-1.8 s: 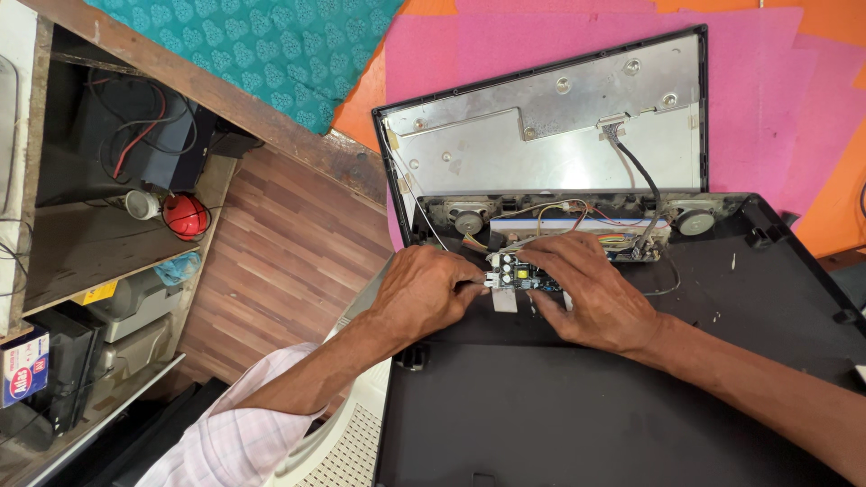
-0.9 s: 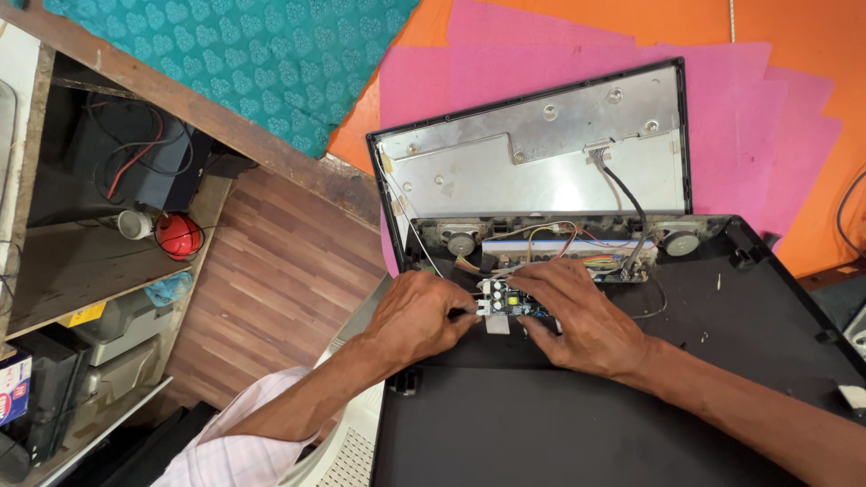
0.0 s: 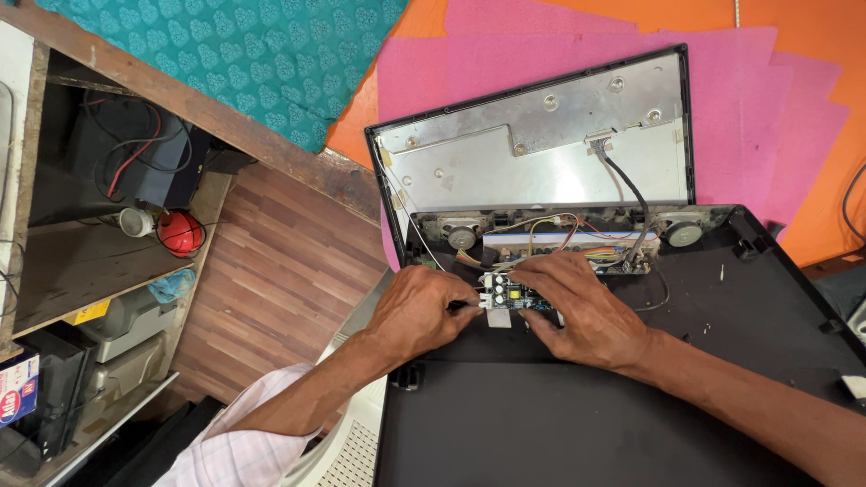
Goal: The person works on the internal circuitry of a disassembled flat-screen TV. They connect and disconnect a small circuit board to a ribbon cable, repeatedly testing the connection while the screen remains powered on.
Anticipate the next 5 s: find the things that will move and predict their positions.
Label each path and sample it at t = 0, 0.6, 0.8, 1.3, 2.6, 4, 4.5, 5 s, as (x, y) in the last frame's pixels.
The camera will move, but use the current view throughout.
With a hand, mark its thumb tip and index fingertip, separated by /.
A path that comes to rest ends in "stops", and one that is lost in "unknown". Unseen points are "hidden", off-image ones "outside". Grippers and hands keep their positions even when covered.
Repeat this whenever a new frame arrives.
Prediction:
small circuit board: (522, 292) (523, 291) (523, 294) (526, 293) (526, 290) (517, 322) stops
black plastic TV back cover: (616, 380) (616, 380) (616, 380) (616, 380) (616, 380) (616, 380) (682, 419) (669, 449)
thin white cable with plug: (476, 303) (477, 301) (479, 305) (483, 302) (478, 280) hidden (422, 247) (412, 279)
left hand: (477, 313)/(475, 301) (475, 311)/(474, 304) (479, 311)/(473, 308) (471, 308)/(469, 308) (475, 284)/(469, 278) (372, 240)/(363, 238) (420, 258)/(416, 254) (410, 282)/(410, 278)
right hand: (527, 316)/(512, 273) (528, 317)/(513, 275) (528, 317)/(514, 276) (529, 319)/(515, 277) (538, 317)/(518, 277) outside outside outside

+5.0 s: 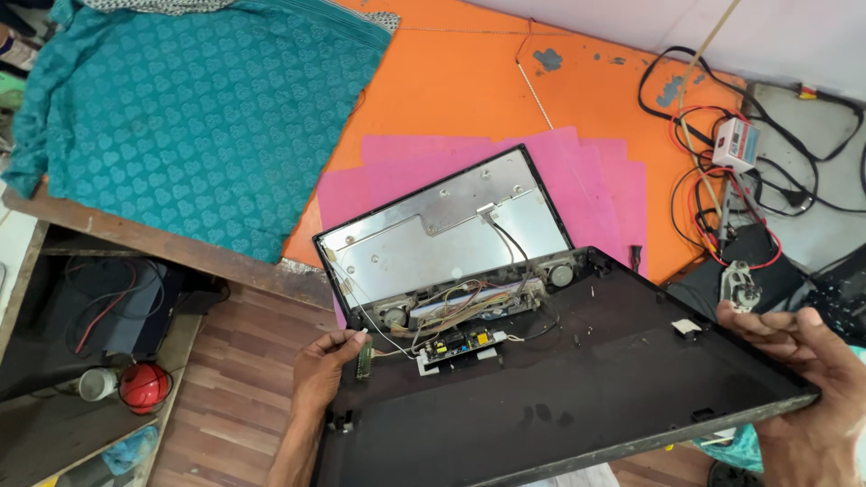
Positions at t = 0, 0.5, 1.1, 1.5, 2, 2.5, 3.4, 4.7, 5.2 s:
black plastic TV back cover: (541, 386) (549, 386) (552, 383) (507, 388) stops
thin white cable with plug: (363, 334) (359, 329) (391, 358) (394, 363) (400, 353) (395, 349) (356, 328) (378, 332) (385, 326)
left hand: (361, 336)/(362, 335) (356, 335)/(361, 335) (388, 361)/(387, 347) (390, 365)/(392, 355) (396, 357)/(395, 342) (390, 354)/(394, 347) (346, 341)/(354, 342) (374, 332)/(377, 334) (381, 331)/(378, 321)
right hand: (817, 327)/(776, 337) (824, 299)/(780, 298) (717, 299)/(697, 281) (479, 354)/(458, 322) (408, 356)/(401, 345) (414, 346)/(398, 342) (373, 315)/(366, 317) (385, 329)/(377, 327) (395, 324)/(390, 323)

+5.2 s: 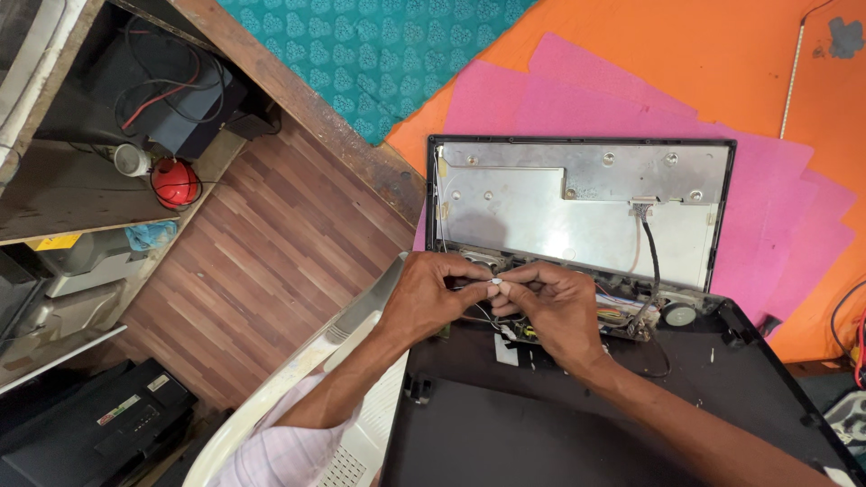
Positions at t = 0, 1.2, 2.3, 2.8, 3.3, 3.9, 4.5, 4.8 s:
small circuit board: (528, 333) (542, 334) (553, 332) (554, 330) (556, 332) stops
thin white cable with plug: (494, 283) (501, 334) (502, 325) (501, 324) (501, 327) stops
left hand: (494, 290)/(491, 274) (491, 338)/(492, 333) (492, 333)/(476, 330) (496, 337)/(482, 332) (492, 341)/(487, 333) (491, 342)/(491, 332) (491, 341)/(486, 335) (493, 342)/(493, 334)
right hand: (504, 284)/(498, 278) (526, 359)/(524, 315) (526, 352)/(523, 304) (524, 350)/(522, 307) stops

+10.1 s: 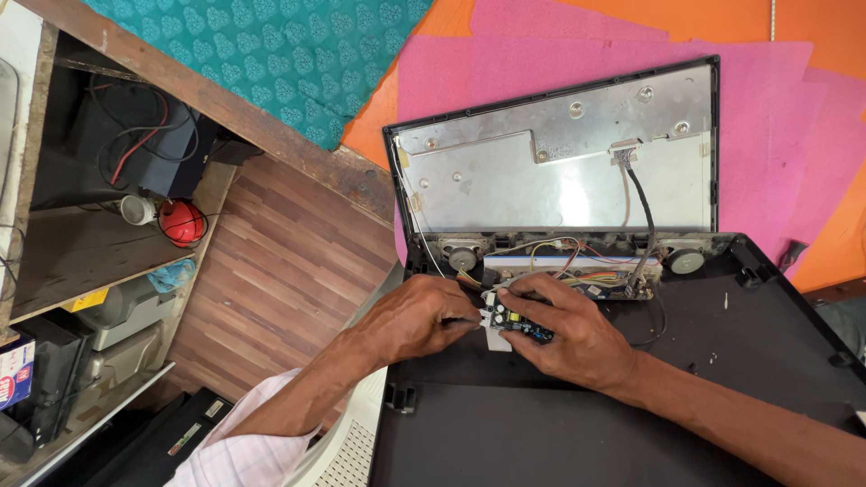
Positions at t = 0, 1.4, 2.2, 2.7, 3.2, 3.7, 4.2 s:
black plastic TV back cover: (614, 388) (614, 388) (614, 388) (614, 388) (614, 388) (599, 377) (598, 355)
thin white cable with plug: (480, 319) (481, 324) (482, 326) (472, 322) (439, 315) stops
left hand: (470, 330)/(477, 321) (471, 334)/(479, 323) (469, 343)/(470, 334) (461, 328)/(481, 305) (407, 398)/(421, 372) (393, 379)/(392, 358) (387, 347)/(398, 334)
right hand: (505, 340)/(496, 294) (507, 344)/(495, 297) (506, 348)/(493, 302) (513, 343)/(495, 305) (514, 343)/(500, 309) (511, 337)/(493, 306) (523, 341)/(503, 316)

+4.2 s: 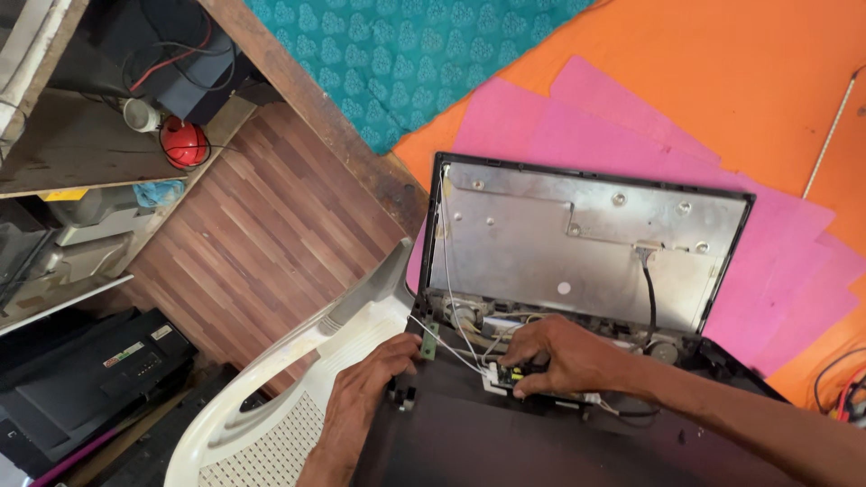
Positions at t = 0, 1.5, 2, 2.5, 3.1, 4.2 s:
small circuit board: (530, 383) (536, 392) (534, 389) (541, 393) (537, 394) (535, 402)
black plastic TV back cover: (582, 430) (559, 419) (560, 418) (563, 426) (570, 431) (569, 444)
left hand: (393, 378)/(405, 366) (427, 378)/(413, 361) (427, 369)/(414, 352) (426, 370)/(416, 354) (427, 372)/(412, 360) (426, 381)/(413, 364)
right hand: (517, 398)/(501, 366) (569, 415)/(533, 384) (565, 408)/(525, 388) (599, 409)/(538, 374) (574, 416)/(531, 380) (568, 424)/(531, 378)

